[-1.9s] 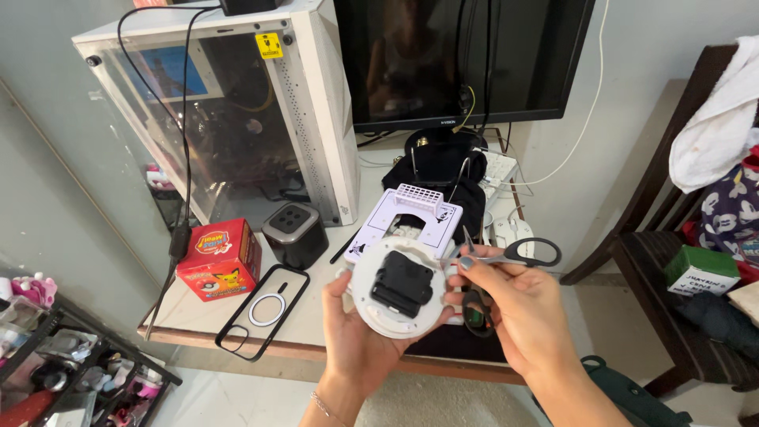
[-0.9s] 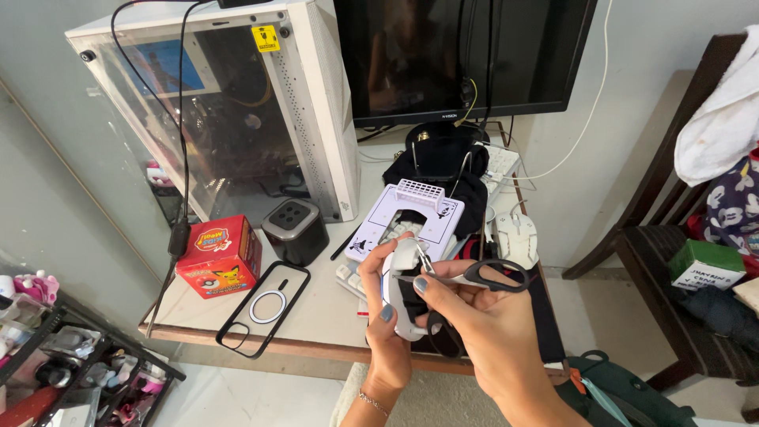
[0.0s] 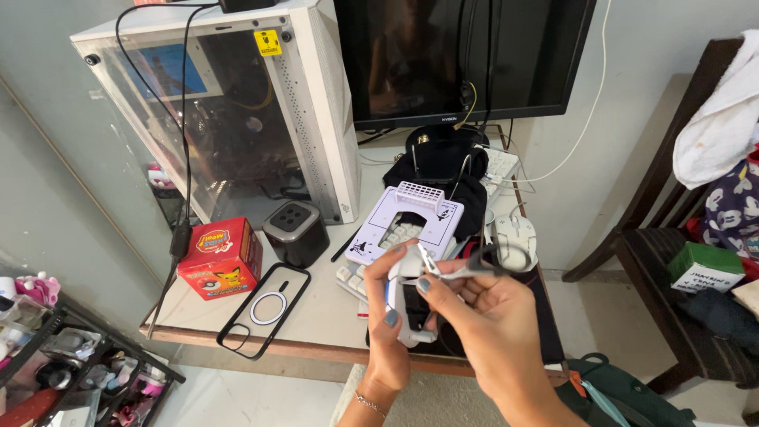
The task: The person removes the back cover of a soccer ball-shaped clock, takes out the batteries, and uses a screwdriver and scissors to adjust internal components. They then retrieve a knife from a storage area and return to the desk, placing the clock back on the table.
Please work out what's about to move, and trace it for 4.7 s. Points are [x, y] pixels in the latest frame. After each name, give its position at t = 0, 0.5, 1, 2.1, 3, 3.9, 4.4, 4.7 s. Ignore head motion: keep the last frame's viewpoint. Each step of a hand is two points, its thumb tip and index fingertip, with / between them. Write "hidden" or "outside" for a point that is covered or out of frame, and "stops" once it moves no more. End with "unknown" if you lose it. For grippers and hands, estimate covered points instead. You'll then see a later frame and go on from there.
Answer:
blue and white soccer ball clock: [410, 297] [412, 303] [420, 312] [411, 336] [288, 318] [280, 323] [372, 312] [378, 314]
black-handled scissors: [457, 276] [454, 279] [465, 288] [489, 335] [436, 255] [316, 283] stops
green-handled screwdriver: [476, 281] [476, 281] [476, 281] [476, 281] [476, 281] [476, 281] [486, 242] [485, 275]
left hand: [392, 310]/[400, 249] [388, 304]/[405, 251] [388, 294]/[421, 257] [404, 285]/[436, 297] [244, 304]/[285, 269] [238, 312]/[277, 272] [336, 293]/[371, 258] [343, 293]/[379, 259]
right hand: [431, 286]/[432, 273] [427, 289]/[430, 277] [435, 296]/[436, 283] [473, 332]/[456, 315] [435, 250]/[424, 248] [413, 266]/[408, 242] [472, 275]/[495, 272] [466, 268]/[491, 275]

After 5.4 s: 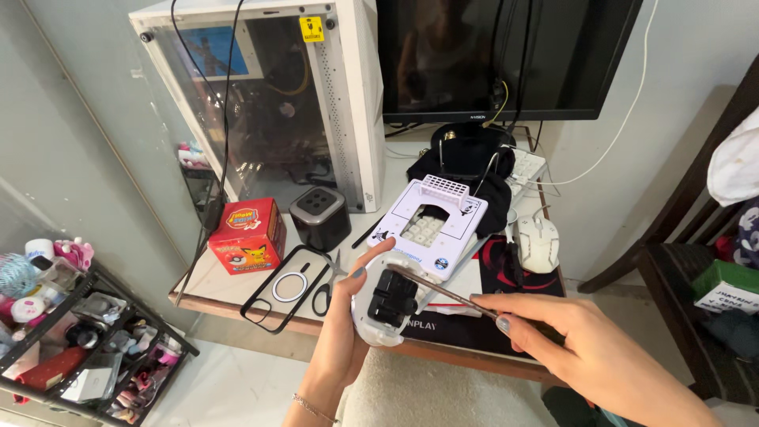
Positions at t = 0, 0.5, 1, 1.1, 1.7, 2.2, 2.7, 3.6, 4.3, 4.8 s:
blue and white soccer ball clock: [385, 300] [379, 300] [381, 302] [381, 301] [382, 306] [379, 306] [373, 303] [370, 299] stops
green-handled screwdriver: [480, 308] [477, 306] [483, 305] [485, 312] [484, 301] [480, 291] stops
left hand: [358, 274]/[390, 243] [358, 276]/[391, 245] [365, 278]/[396, 246] [364, 276]/[396, 245] [367, 276]/[404, 254] [361, 276]/[399, 255] [358, 271]/[396, 251] [354, 271]/[394, 248] stops
right hand: [503, 326]/[481, 305] [498, 317]/[470, 301] [505, 321]/[484, 309] [503, 332]/[483, 320] [507, 327]/[488, 296] [523, 315]/[485, 279] [520, 317]/[503, 289] [494, 322]/[490, 292] [504, 328]/[499, 295] [506, 323]/[504, 287]

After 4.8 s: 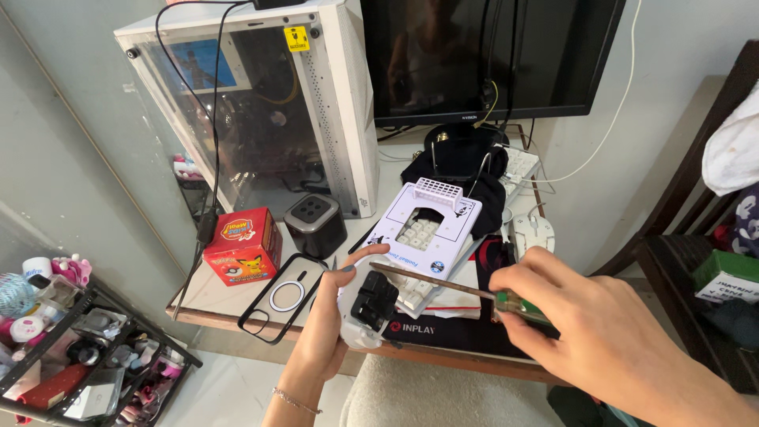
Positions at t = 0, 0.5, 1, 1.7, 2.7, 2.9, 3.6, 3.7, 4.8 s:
blue and white soccer ball clock: [369, 301] [367, 302] [370, 302] [370, 306] [363, 304] [362, 303] [363, 300] [363, 300] [355, 292]
green-handled screwdriver: [477, 293] [474, 292] [476, 293] [471, 294] [465, 293] [465, 295] [462, 293] [462, 294] [518, 275]
left hand: [348, 272]/[388, 249] [346, 269]/[386, 247] [349, 269]/[390, 248] [353, 272]/[394, 255] [346, 270]/[388, 252] [346, 269]/[387, 251] [345, 265]/[389, 246] [347, 266]/[390, 248] [336, 262]/[371, 234]
right hand: [507, 325]/[504, 289] [503, 324]/[502, 290] [498, 321]/[504, 286] [512, 318]/[498, 301] [496, 315]/[489, 278] [490, 319]/[492, 285] [504, 322]/[485, 285] [511, 321]/[489, 280] [529, 290]/[527, 268]

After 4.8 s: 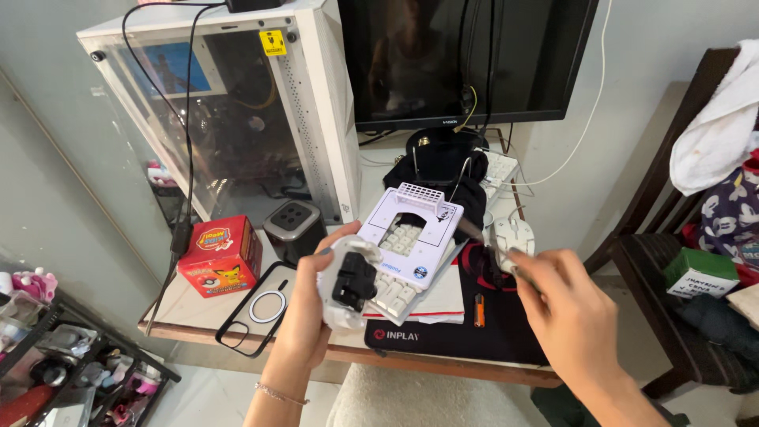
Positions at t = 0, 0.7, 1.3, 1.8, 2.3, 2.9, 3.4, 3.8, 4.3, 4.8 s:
blue and white soccer ball clock: [349, 282] [428, 312] [495, 306] [552, 337] [529, 336] [529, 336] [529, 336] hidden hidden hidden
green-handled screwdriver: [508, 261] [495, 290] [510, 322] [510, 322] [510, 322] [510, 322] hidden hidden hidden hidden
left hand: [329, 254]/[362, 227] [384, 274]/[436, 260] [481, 278]/[463, 255] [494, 296]/[493, 284] [475, 291]/[479, 276] [439, 290]/[436, 265] [309, 294]/[293, 265] [140, 252]/[139, 229] outside/[12, 207] outside
right hand: [517, 280]/[516, 258] [487, 295]/[502, 277] [506, 340]/[512, 291] [565, 320]/[556, 319] [584, 317]/[566, 300] [533, 280]/[526, 250] [385, 255]/[370, 232] [233, 217]/[218, 210] [119, 176]/[116, 180] outside

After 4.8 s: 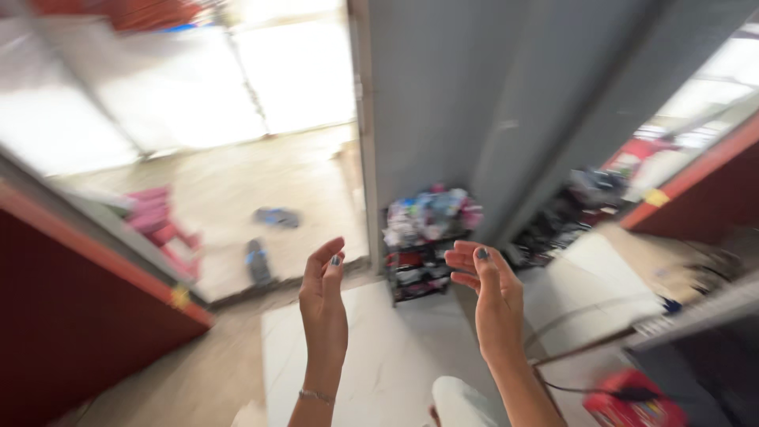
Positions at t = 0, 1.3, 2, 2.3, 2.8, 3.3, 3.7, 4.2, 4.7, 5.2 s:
left hand: [333, 270]/[340, 245] outside outside outside unknown
right hand: [483, 252]/[457, 247] outside outside outside unknown

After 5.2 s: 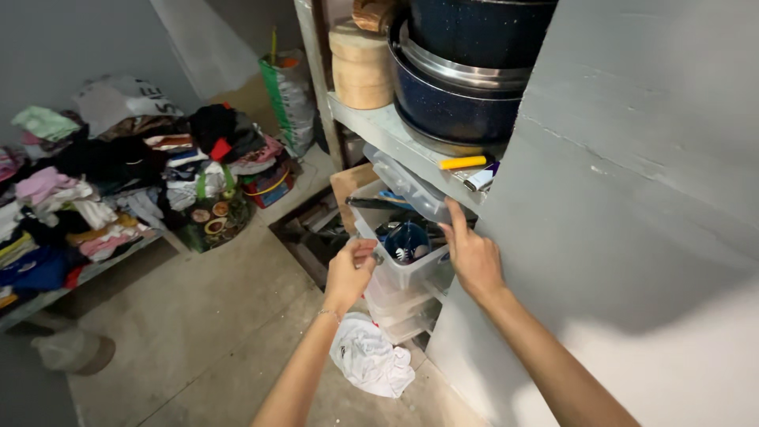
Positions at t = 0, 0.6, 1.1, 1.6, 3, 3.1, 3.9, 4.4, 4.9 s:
clear plastic container lid: [410, 187] [414, 186] [417, 185] [417, 189] [416, 200] [422, 211] [454, 259] hidden hidden
black-handled knife: hidden hidden hidden hidden [319, 248] [327, 270] outside hidden hidden
left hand: [370, 259]/[372, 245] [351, 236]/[350, 221] [382, 228]/[390, 218] [393, 238]/[399, 228] [299, 271]/[300, 260] [297, 301]/[294, 290] outside unknown
right hand: [443, 228]/[451, 198] [448, 231]/[457, 202] [450, 230]/[461, 208] [452, 238]/[463, 217] [429, 255]/[434, 226] [418, 265]/[422, 239] outside outside unknown

